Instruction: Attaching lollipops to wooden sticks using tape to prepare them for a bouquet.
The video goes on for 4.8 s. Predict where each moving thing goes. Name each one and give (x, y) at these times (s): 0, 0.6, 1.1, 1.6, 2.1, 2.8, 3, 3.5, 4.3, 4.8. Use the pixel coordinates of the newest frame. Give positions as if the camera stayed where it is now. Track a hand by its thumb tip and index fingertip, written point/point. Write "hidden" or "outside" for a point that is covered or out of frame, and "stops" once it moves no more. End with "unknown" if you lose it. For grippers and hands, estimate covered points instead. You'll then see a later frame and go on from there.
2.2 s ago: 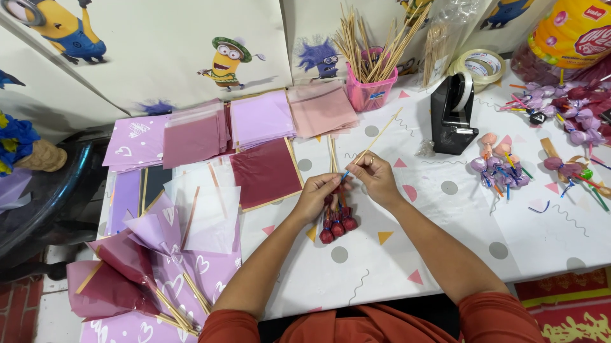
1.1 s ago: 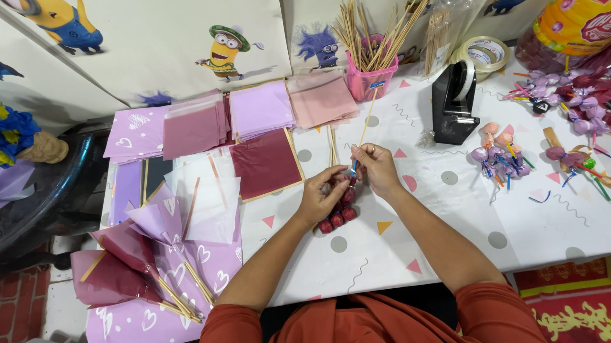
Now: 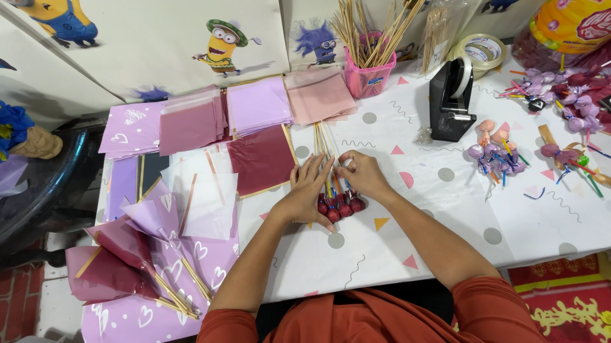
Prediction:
left hand: (334, 234)/(333, 158) (343, 236)/(334, 160) (339, 187)/(332, 157) (327, 172)/(326, 154) (325, 169)/(323, 154) (325, 169)/(323, 155) (327, 170)/(324, 155) (343, 195)/(350, 163) (341, 175)/(350, 161) (342, 168)/(350, 157)
right hand: (339, 170)/(340, 163) (340, 169)/(339, 163) (345, 163)/(342, 167) (340, 169)/(340, 176) (342, 171)/(340, 173) (343, 169)/(347, 172) (344, 169)/(343, 175) (355, 161)/(355, 153) (591, 130)/(591, 127) (570, 91)/(577, 102)

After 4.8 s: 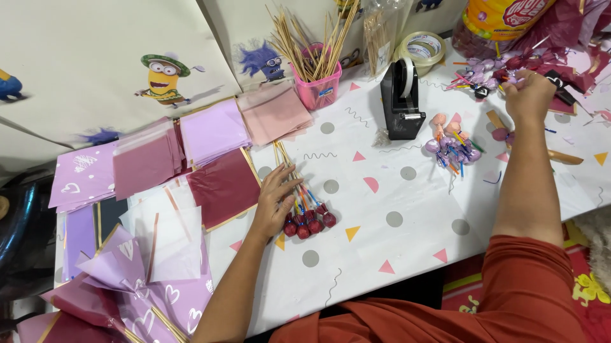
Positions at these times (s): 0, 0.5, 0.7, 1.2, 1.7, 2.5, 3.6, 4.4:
dark red lollipop with orange stem: hidden (513, 76) (513, 70) (318, 198) (307, 202) (306, 206) (307, 209) (305, 212)
left hand: (294, 195)/(303, 180) (292, 197)/(302, 184) (295, 197)/(303, 186) (309, 201)/(314, 180) (303, 199)/(312, 202) (304, 200)/(309, 210) (308, 208)/(318, 216) (307, 202)/(316, 210)
right hand: (507, 81)/(515, 90) (511, 70)/(513, 69) (517, 55)/(510, 61) (322, 182)/(317, 186) (312, 186)/(311, 187) (309, 189)/(309, 195) (313, 189)/(316, 199) (312, 191)/(311, 196)

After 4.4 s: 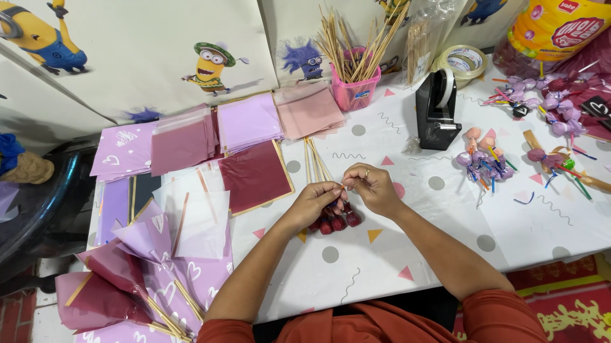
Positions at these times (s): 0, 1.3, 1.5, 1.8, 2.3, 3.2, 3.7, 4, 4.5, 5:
dark red lollipop with orange stem: (335, 198) (336, 194) (337, 194) (315, 191) (300, 185) (306, 185) (304, 185) (304, 184) (305, 182) (309, 184)
wooden skewer: hidden hidden hidden hidden hidden hidden hidden (372, 51) (385, 82) (369, 145)
left hand: (338, 189)/(345, 198) (339, 186)/(336, 200) (342, 184)/(342, 197) (329, 177)/(331, 186) (310, 170)/(313, 181) (318, 171)/(316, 179) (319, 172)/(316, 176) (317, 170)/(316, 175) (318, 170)/(317, 171) (322, 170)/(322, 171)
right hand: (344, 178)/(343, 183) (343, 176)/(341, 184) (342, 177)/(342, 185) (369, 151)/(369, 156) (424, 141)/(423, 136) (375, 80)/(374, 69) (371, 47)/(377, 36) (363, 51)/(368, 55) (388, 57)/(389, 44) (349, 155)/(342, 154)

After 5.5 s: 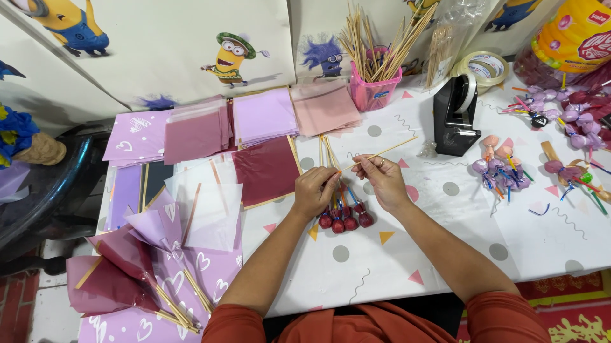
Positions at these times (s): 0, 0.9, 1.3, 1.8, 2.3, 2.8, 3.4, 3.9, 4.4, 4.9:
dark red lollipop with orange stem: (325, 185) hidden hidden hidden hidden hidden (307, 179) (311, 180) stops
wooden skewer: (379, 154) (372, 171) (376, 174) (378, 177) (380, 180) (383, 176) (334, 127) (339, 130) stops
left hand: (339, 174)/(339, 174) (335, 175)/(335, 174) (334, 174)/(334, 176) (329, 177)/(337, 182) (330, 183)/(340, 185) (335, 181)/(340, 180) (319, 164)/(323, 163) (324, 167)/(327, 167) stops
right hand: (363, 160)/(356, 158) (356, 169)/(359, 164) (361, 173)/(358, 172) (356, 178)/(365, 181) (358, 182)/(361, 186) (354, 178)/(363, 181) (479, 120)/(481, 120) (467, 120)/(469, 126) (475, 126)/(479, 134) (469, 141)/(474, 144)

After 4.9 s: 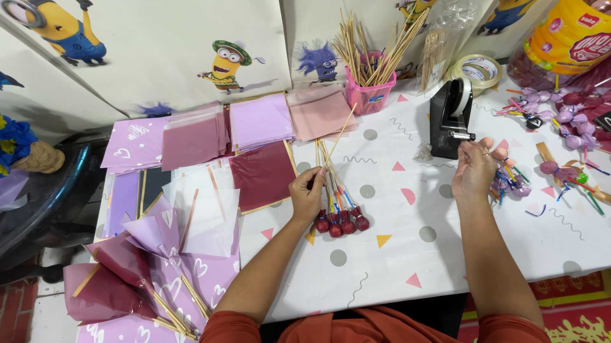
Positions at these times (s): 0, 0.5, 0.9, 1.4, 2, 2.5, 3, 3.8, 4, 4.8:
dark red lollipop with orange stem: (310, 184) (311, 183) (314, 184) (317, 186) (318, 187) (318, 187) (319, 187) (320, 186) (320, 186) (325, 188)
wooden skewer: (340, 134) (341, 134) (345, 135) (351, 139) (354, 139) (353, 141) (355, 142) (355, 141) (356, 141) (365, 150)
piece of clear tape: (465, 143) (453, 152) (400, 160) (335, 174) (334, 171) (336, 175) (338, 177) (337, 172) (337, 172) hidden
left hand: (322, 168)/(327, 171) (323, 168)/(329, 168) (326, 170)/(331, 170) (328, 173)/(332, 170) (330, 173)/(335, 172) (329, 173)/(333, 172) (331, 176)/(335, 174) (331, 177)/(333, 167) (331, 177)/(335, 169) (336, 180)/(341, 181)
right hand: (465, 143)/(471, 146) (455, 148)/(456, 154) (399, 157)/(401, 161) (337, 173)/(342, 176) (337, 169)/(344, 174) (342, 173)/(343, 179) (344, 171)/(342, 177) (344, 170)/(342, 176) (345, 170)/(343, 176) (343, 166)/(342, 170)

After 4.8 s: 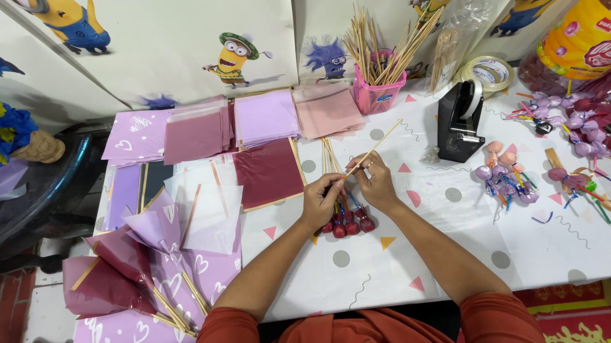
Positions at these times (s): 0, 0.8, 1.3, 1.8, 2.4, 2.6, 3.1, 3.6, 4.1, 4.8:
wooden skewer: (372, 150) (384, 166) (375, 151) (375, 149) (371, 143) (377, 143) (377, 144) (380, 145) (382, 147) (380, 150)
left hand: (341, 180)/(347, 180) (344, 187)/(347, 181) (332, 177)/(338, 173) (339, 178)/(343, 181) (345, 182)/(354, 191) (348, 182)/(349, 183) (341, 180)/(351, 184) (341, 179)/(345, 178) (348, 185)/(346, 174) (345, 181)/(343, 182)
right hand: (350, 166)/(347, 169) (350, 169)/(357, 142) (345, 178)/(346, 171) (348, 173)/(350, 174) (350, 174)/(347, 177) (354, 169)/(352, 170) (354, 173)/(353, 176) (356, 170)/(354, 169) (355, 168)/(355, 172) (348, 172)/(349, 174)

